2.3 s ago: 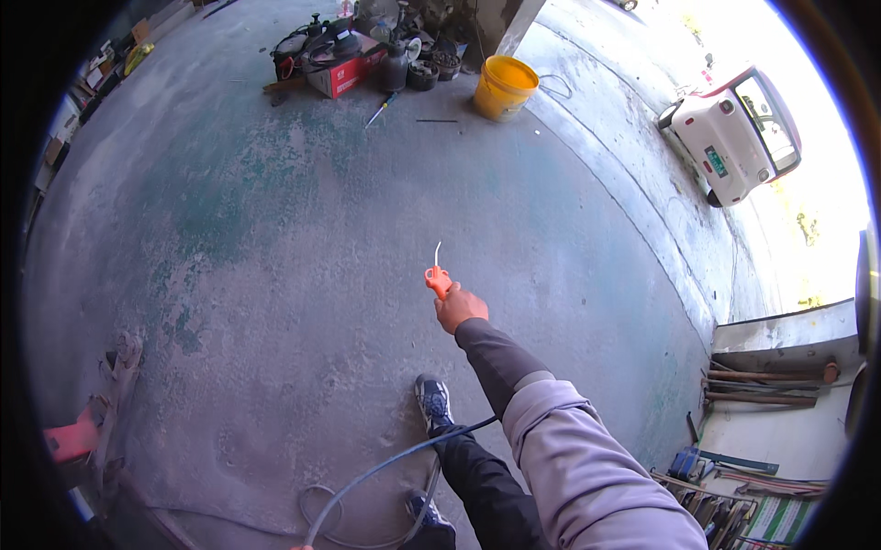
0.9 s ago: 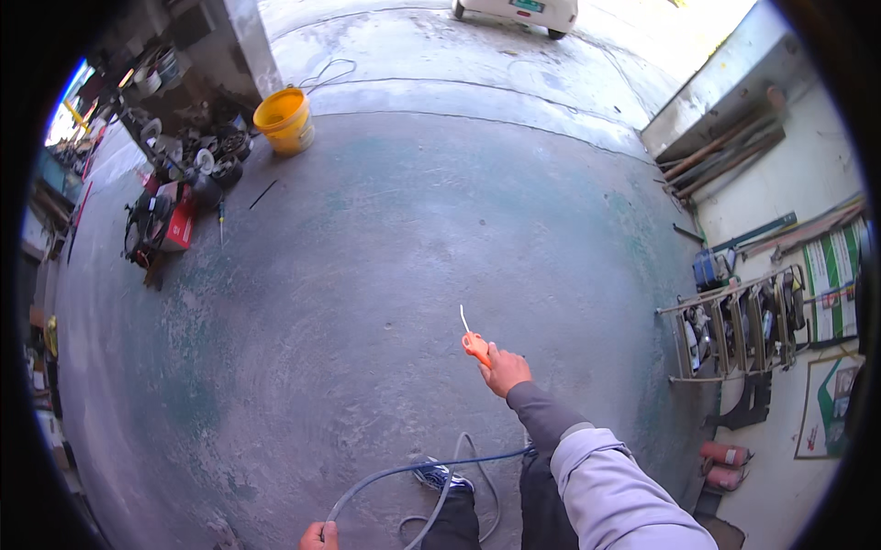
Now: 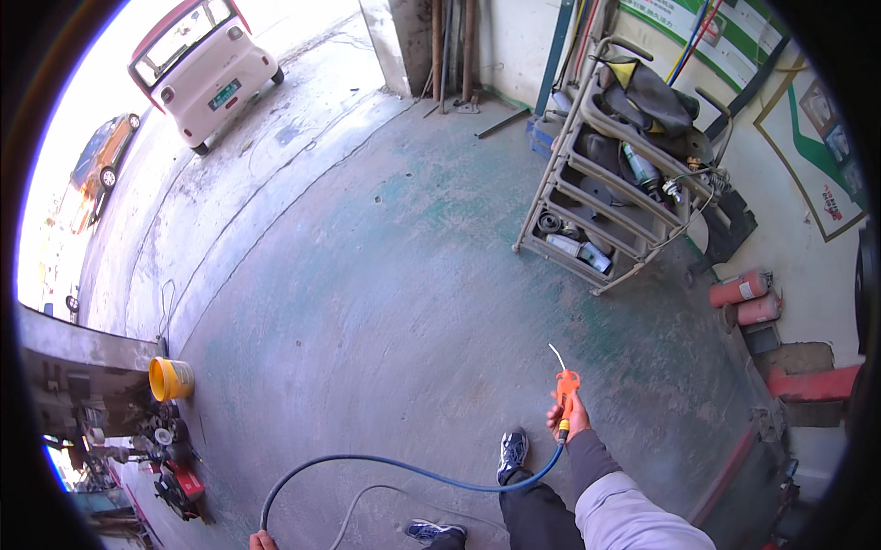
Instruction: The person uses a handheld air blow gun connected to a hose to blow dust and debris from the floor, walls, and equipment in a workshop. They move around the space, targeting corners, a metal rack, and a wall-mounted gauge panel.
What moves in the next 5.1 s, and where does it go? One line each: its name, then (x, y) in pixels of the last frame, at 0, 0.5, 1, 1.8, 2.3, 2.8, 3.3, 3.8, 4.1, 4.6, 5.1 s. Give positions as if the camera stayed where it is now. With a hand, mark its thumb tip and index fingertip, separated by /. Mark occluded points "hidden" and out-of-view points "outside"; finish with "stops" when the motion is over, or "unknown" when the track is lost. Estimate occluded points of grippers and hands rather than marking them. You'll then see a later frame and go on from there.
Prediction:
orange air blow gun: (566, 386) (553, 289) (471, 167) (526, 78) (498, 50) (453, 76) (417, 95) (415, 104) (416, 108) (409, 105) (410, 101)
blue air hose: (399, 465) (423, 366) (346, 229) (420, 81) (406, 110) (384, 100) (375, 93) stops
left hand: (260, 531)/(269, 540) (272, 407)/(274, 425) (210, 219)/(209, 236) (307, 68)/(306, 75) (292, 116)/(291, 125) (373, 108)/(361, 111) (411, 97)/(408, 105) (408, 104)/(404, 111) (409, 106)/(403, 113) (404, 104)/(399, 111) (403, 100)/(398, 107)
right hand: (570, 392)/(548, 399) (562, 287)/(545, 306) (482, 164)/(466, 180) (521, 75)/(517, 85) (492, 48)/(491, 59) (446, 73)/(443, 81) (455, 92)/(461, 100) (475, 79)/(474, 77) (465, 83)/(464, 80) stops

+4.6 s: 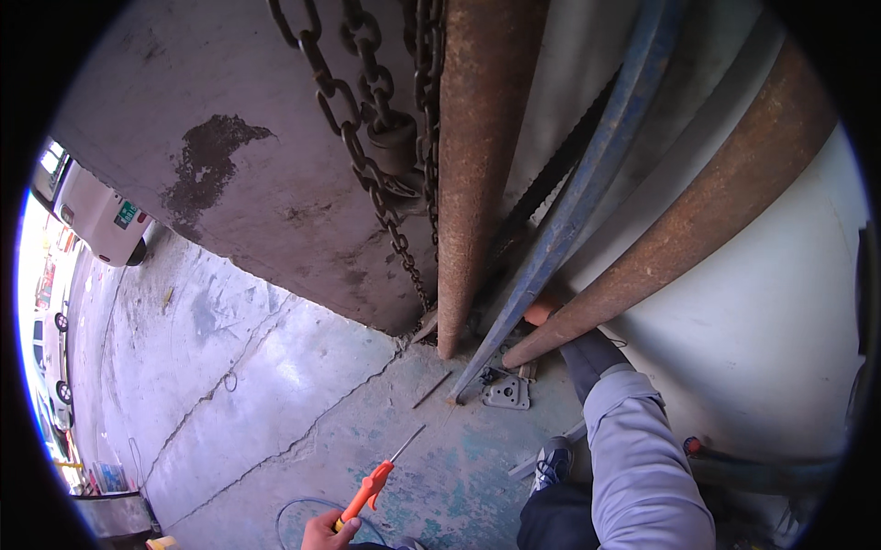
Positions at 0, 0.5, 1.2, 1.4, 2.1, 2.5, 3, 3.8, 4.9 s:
orange air blow gun: (373, 483) (374, 470) (349, 496) (341, 500) outside outside (741, 419) (702, 410) (661, 418)
blue air hose: (295, 500) (287, 508) (277, 499) (275, 498) (240, 525) outside outside outside outside
left hand: (358, 521)/(352, 528) (355, 509)/(348, 515) (335, 537)/(332, 544) (331, 542)/(330, 549) outside outside outside outside outside
right hand: (515, 310)/(515, 294) (524, 309)/(526, 290) (551, 309)/(561, 293) (561, 302)/(571, 288) (597, 403)/(584, 422) outside (733, 426)/(704, 457) (699, 410)/(685, 439) (650, 451)/(638, 468)

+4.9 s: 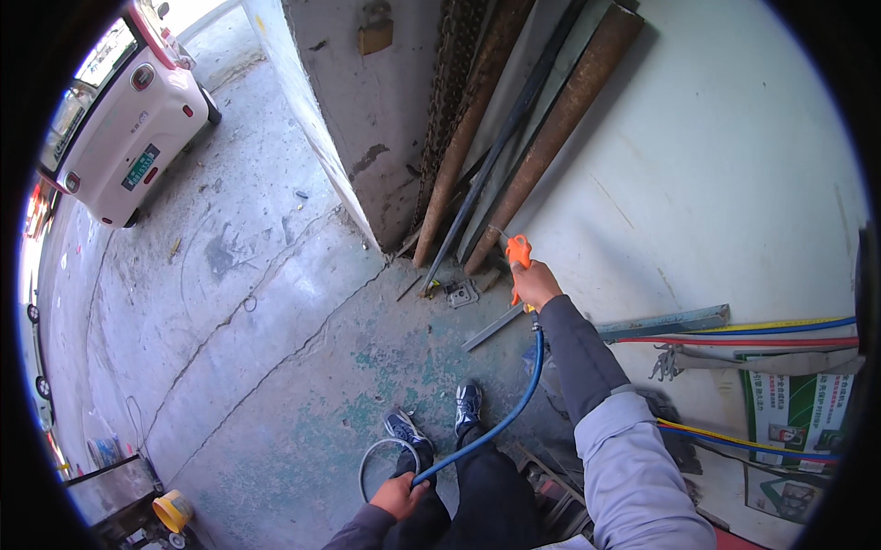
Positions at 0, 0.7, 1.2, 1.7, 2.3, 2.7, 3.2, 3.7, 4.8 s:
orange air blow gun: (519, 253) (534, 300) (542, 272) (557, 279) (578, 309) (587, 327) (621, 413) (618, 459) (602, 338)
blue air hose: (502, 425) (504, 446) (507, 427) (521, 410) (517, 421) (518, 444) (529, 508) (544, 538) (533, 477)
left hand: (427, 485)/(417, 489) (424, 489)/(413, 491) (430, 481)/(417, 485) (449, 470)/(434, 474) (429, 467)/(413, 474) (424, 484)/(406, 490) (434, 528)/(415, 532) (466, 545)/(444, 544) (436, 528)/(419, 533)
right hand: (515, 263)/(516, 279) (529, 305)/(531, 321) (538, 283)/(537, 296) (557, 280)/(554, 298) (575, 312)/(570, 325) (584, 333)/(579, 346) (617, 412)/(609, 421) (617, 455)/(612, 458) (598, 341)/(591, 351)

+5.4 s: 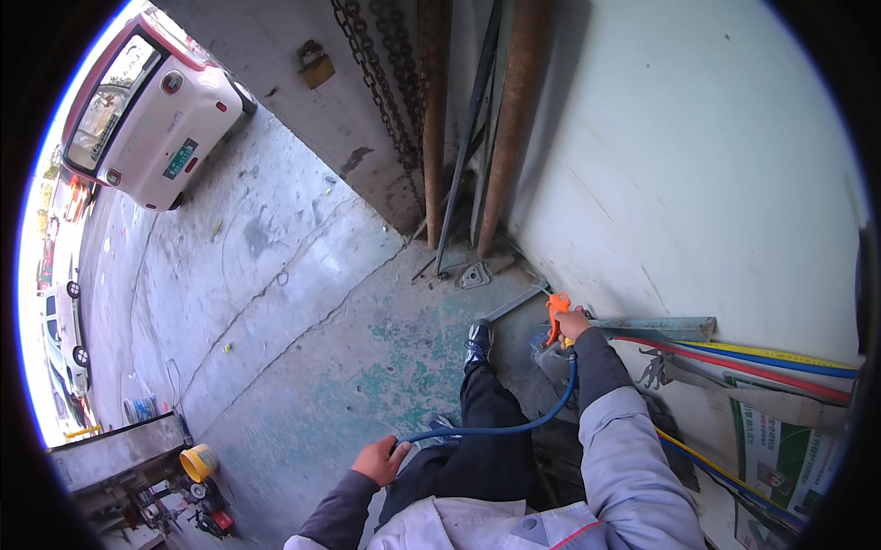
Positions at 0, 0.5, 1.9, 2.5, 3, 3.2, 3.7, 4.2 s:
orange air blow gun: (557, 308) (558, 349) (497, 216) (492, 220) (497, 239) (501, 239) (485, 205) (481, 190)
blue air hose: (507, 430) (487, 445) (471, 381) (467, 387) (470, 394) (470, 393) (464, 366) (466, 358)
left hand: (408, 446)/(394, 453) (388, 454)/(376, 464) (388, 439)/(378, 453) (392, 441)/(387, 458) (391, 444)/(386, 459) (394, 446)/(388, 462) (393, 438)/(388, 456) (396, 432)/(393, 450)
right hand: (556, 313)/(555, 324) (554, 349)/(548, 355) (492, 223)/(493, 238) (482, 231)/(493, 245) (488, 248)/(494, 266) (490, 250)/(496, 268) (476, 215)/(489, 226) (475, 200)/(488, 209)

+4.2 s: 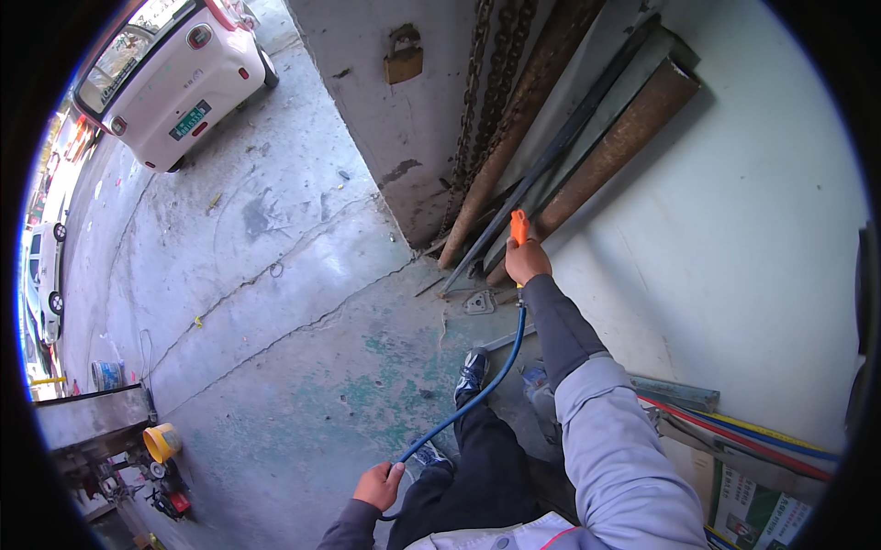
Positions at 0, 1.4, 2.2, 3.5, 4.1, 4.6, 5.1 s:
orange air blow gun: (519, 228) (521, 289) (576, 316) (513, 278) (506, 273) (510, 274) (494, 237)
blue air hose: (479, 397) (482, 431) (493, 435) (471, 421) (461, 413) (470, 421) (458, 401)
left hand: (401, 465)/(393, 480) (396, 471)/(385, 482) (397, 469)/(385, 480) (394, 469)/(380, 480) (386, 468)/(375, 480) (388, 468)/(378, 479) (383, 462)/(377, 476)
right hand: (513, 238)/(522, 248) (515, 302)/(519, 313) (565, 322)/(560, 338) (510, 290)/(515, 296) (497, 283)/(503, 298) (497, 292)/(504, 297) (485, 247)/(495, 256)

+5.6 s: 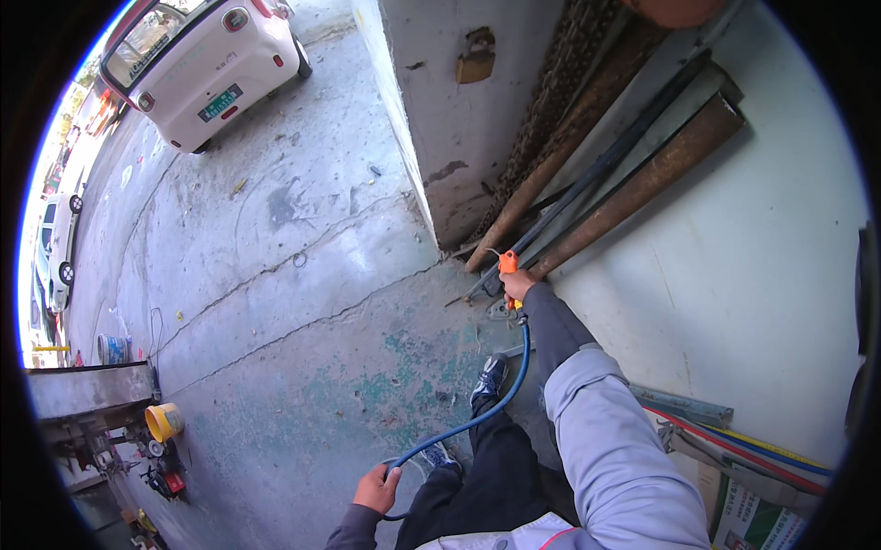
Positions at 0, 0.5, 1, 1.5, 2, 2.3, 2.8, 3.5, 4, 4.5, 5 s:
orange air blow gun: (508, 265) (580, 306) (616, 365) (620, 377) (630, 398) (622, 463) (636, 508) (625, 452) (618, 429) (608, 432) (600, 478)
blue air hose: (482, 417) (496, 432) (499, 451) (512, 457) (510, 463) (468, 522) outside (490, 523) (485, 495) (485, 516) (487, 532)
left hand: (397, 469)/(391, 482) (404, 469)/(392, 478) (388, 460)/(373, 462) (406, 439)/(388, 444) (413, 435)/(393, 433) (382, 480)/(356, 473) (409, 537)/(384, 524) (355, 532)/(341, 536) (353, 518)/(345, 529) (363, 521)/(349, 530) (362, 529)/(345, 535)
right hand: (504, 271)/(504, 288) (568, 312)/(566, 328) (607, 367)/(600, 375) (609, 383)/(604, 397) (616, 403)/(611, 412) (615, 469)/(603, 467) (629, 509)/(620, 512) (625, 452)/(615, 458) (603, 435)/(599, 441) (606, 434)/(599, 442) (599, 474)/(595, 479)

